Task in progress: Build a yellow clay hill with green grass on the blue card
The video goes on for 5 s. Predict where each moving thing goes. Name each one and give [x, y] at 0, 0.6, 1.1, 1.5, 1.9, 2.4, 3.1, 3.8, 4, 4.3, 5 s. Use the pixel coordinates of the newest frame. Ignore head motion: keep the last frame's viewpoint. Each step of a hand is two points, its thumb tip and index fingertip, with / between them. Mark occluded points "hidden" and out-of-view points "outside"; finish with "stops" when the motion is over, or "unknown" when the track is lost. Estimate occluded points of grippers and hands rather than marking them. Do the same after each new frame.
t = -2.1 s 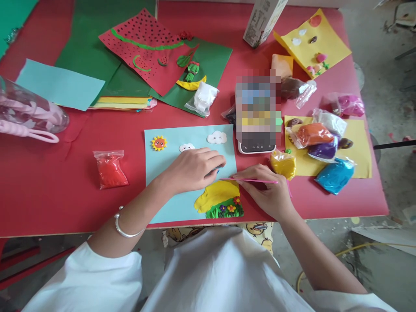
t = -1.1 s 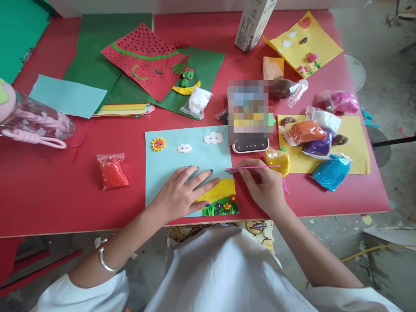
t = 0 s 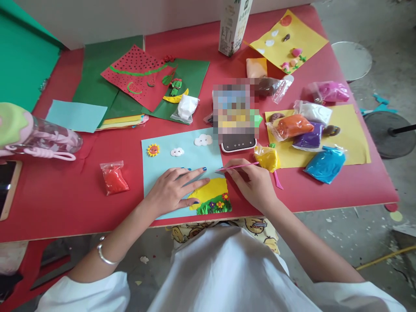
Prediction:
pink plastic clay knife: [238, 166] [235, 170] [229, 175] [232, 175] [233, 174] [236, 172] stops
left hand: [200, 203]/[208, 181] [204, 206]/[210, 177] [201, 198]/[205, 174] [201, 197]/[205, 175] [201, 198]/[205, 176] [204, 200]/[208, 176] [205, 201]/[209, 182] [205, 202]/[210, 179] [202, 199]/[207, 181] [200, 193]/[208, 182] [199, 195]/[205, 182]
right hand: [230, 168]/[225, 173] [229, 170]/[222, 172] [220, 176]/[219, 177] [220, 177]/[219, 179] [222, 176]/[220, 178] [225, 175]/[223, 177] [226, 175]/[224, 177] [230, 176]/[227, 177] stops

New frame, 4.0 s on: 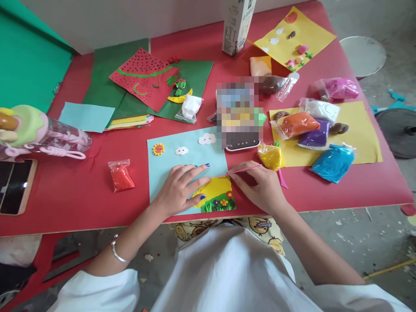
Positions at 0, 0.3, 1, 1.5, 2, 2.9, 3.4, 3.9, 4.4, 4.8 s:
pink plastic clay knife: [242, 171] [243, 171] [241, 170] [246, 167] [244, 168] [247, 170] [255, 168] [260, 182] [250, 166] [250, 166]
left hand: [205, 196]/[210, 179] [203, 190]/[212, 180] [203, 192]/[209, 180] [205, 193]/[211, 180] [206, 193]/[213, 179] [217, 197]/[222, 178] [218, 197]/[226, 178] [217, 194]/[225, 176] [218, 194]/[226, 177] [220, 198]/[226, 173]
right hand: [234, 174]/[230, 175] [233, 174]/[229, 176] [233, 173]/[229, 175] [233, 172]/[230, 173] [233, 172]/[230, 173] [239, 172]/[234, 173] [242, 170]/[239, 171] [259, 179]/[246, 175] [240, 189]/[228, 176] [242, 192]/[229, 180]

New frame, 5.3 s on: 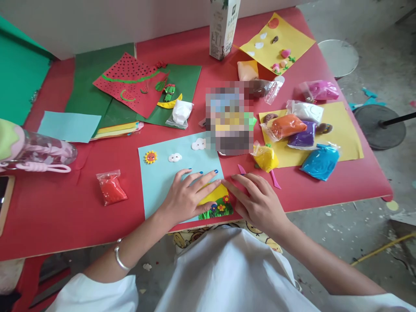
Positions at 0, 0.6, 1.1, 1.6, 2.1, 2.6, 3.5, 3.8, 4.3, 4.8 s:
left hand: [216, 202]/[220, 181] [210, 199]/[217, 181] [205, 201]/[212, 185] [202, 200]/[211, 185] [196, 208]/[204, 186] [181, 191]/[196, 169] [199, 210]/[190, 178] stops
right hand: [237, 196]/[223, 181] [233, 197]/[218, 180] [233, 197]/[216, 183] [230, 197]/[214, 183] [231, 195]/[216, 181] [231, 192]/[212, 176] [205, 210]/[192, 189] [203, 208]/[193, 187] [203, 210]/[191, 191] [199, 215]/[190, 194]

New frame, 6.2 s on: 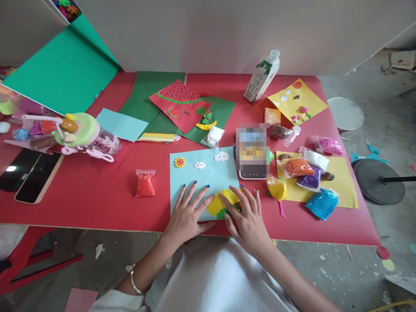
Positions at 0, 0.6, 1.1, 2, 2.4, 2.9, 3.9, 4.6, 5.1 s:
bag of yellow clay: [276, 188] [276, 188] [276, 188] [285, 207] [276, 210] [271, 214] [292, 197] stops
small piece of yellow clay: hidden hidden hidden hidden hidden [298, 215] [220, 201] [219, 205] [219, 207]
left hand: [213, 219]/[214, 196] [213, 219]/[215, 197] [214, 217]/[215, 197] [269, 197]/[277, 195] [280, 209]/[289, 206] [271, 215]/[269, 222] [210, 201]/[210, 197] [220, 224]/[217, 199] [221, 227]/[213, 203]
right hand: [226, 213]/[218, 197] [228, 211]/[221, 196] [272, 196]/[273, 178] [296, 209]/[289, 196] [289, 211]/[288, 203] [286, 216]/[282, 210] [252, 211]/[245, 198] [235, 213]/[219, 197] [234, 214]/[218, 197]

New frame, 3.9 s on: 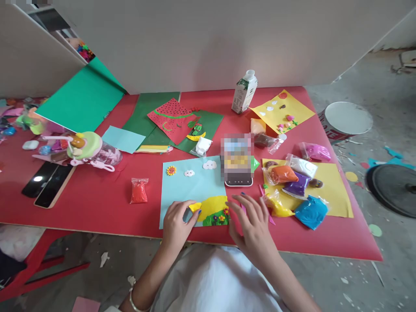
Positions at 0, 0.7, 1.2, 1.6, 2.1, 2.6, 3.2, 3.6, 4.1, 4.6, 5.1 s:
small piece of yellow clay: [195, 207] [195, 210] [195, 212] [190, 214] [180, 218] stops
left hand: [196, 208]/[197, 204] [207, 231]/[202, 206] [208, 235]/[198, 209] [202, 239]/[194, 216] [184, 225]/[186, 206] [197, 226]/[189, 199] [198, 227]/[190, 199] [197, 226]/[191, 199] [205, 216]/[196, 188] [203, 212]/[197, 187] [202, 211]/[198, 187]
right hand: [235, 219]/[227, 206] [221, 221]/[205, 205] [219, 221]/[205, 204] [218, 221]/[204, 206] [223, 223]/[208, 204] [199, 234]/[197, 211] [193, 237]/[195, 213] [190, 241]/[192, 216] [203, 220]/[198, 199] [203, 216]/[203, 197] [201, 215]/[201, 196]

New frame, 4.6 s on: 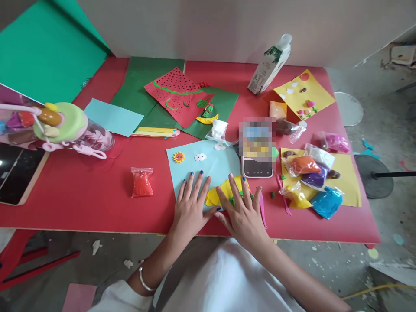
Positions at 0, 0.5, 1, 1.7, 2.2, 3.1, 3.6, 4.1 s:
left hand: [217, 204]/[210, 177] [216, 203]/[210, 176] [211, 208]/[212, 177] [208, 211]/[212, 179] [202, 186]/[218, 176] stops
right hand: [218, 208]/[217, 187] [215, 207]/[215, 187] [210, 212]/[207, 191] [205, 219]/[202, 196] [200, 224]/[199, 199] [215, 208]/[219, 186] [203, 216]/[199, 194] [211, 209]/[208, 187]

